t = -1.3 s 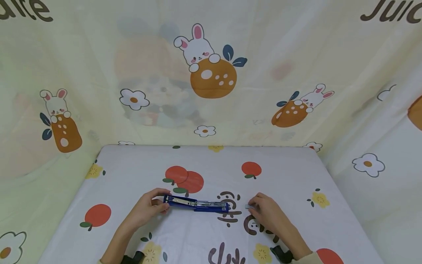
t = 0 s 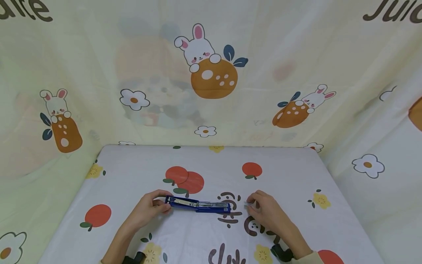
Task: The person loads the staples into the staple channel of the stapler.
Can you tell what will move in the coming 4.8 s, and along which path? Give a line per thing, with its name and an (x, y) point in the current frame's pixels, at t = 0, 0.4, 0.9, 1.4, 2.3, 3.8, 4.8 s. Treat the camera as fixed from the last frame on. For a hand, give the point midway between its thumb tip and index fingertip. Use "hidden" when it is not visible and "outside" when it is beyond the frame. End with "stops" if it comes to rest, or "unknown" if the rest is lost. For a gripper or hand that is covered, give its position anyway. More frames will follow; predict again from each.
silver strip of staples: (248, 204) (246, 203) (244, 202) (241, 201) (235, 202) (227, 202) (226, 202)
right hand: (253, 203) (251, 202) (249, 201) (246, 201) (240, 200) (234, 201) (233, 202)

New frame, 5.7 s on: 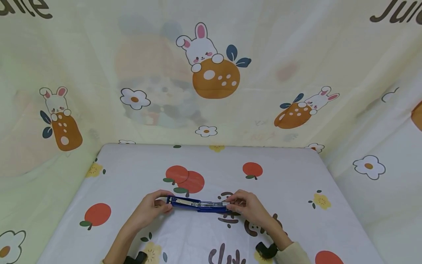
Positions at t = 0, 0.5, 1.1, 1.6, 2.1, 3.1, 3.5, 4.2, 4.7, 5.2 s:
left hand: (181, 198) (181, 198) (182, 199) (181, 199) (181, 199) (184, 198) (183, 198) (185, 197) (187, 196) (190, 195)

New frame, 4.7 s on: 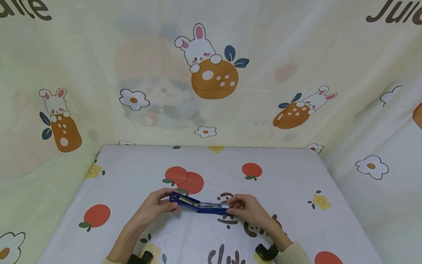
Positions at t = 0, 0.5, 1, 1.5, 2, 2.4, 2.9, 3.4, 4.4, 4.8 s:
blue stapler: (199, 206) (200, 206) (201, 207) (202, 207) (203, 207) (204, 207) (206, 207) (207, 206) (211, 205) (212, 205)
left hand: (186, 197) (189, 195) (192, 195) (195, 194) (199, 194) (202, 194) (206, 194) (209, 195) (216, 194) (217, 195)

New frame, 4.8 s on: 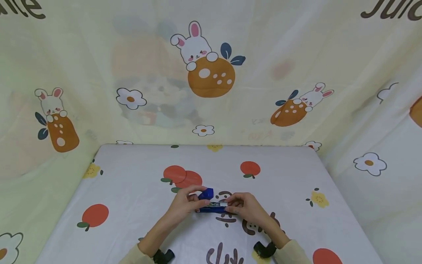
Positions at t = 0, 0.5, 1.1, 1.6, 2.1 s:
left hand: (216, 193) (218, 194) (223, 196) (224, 197) (226, 198)

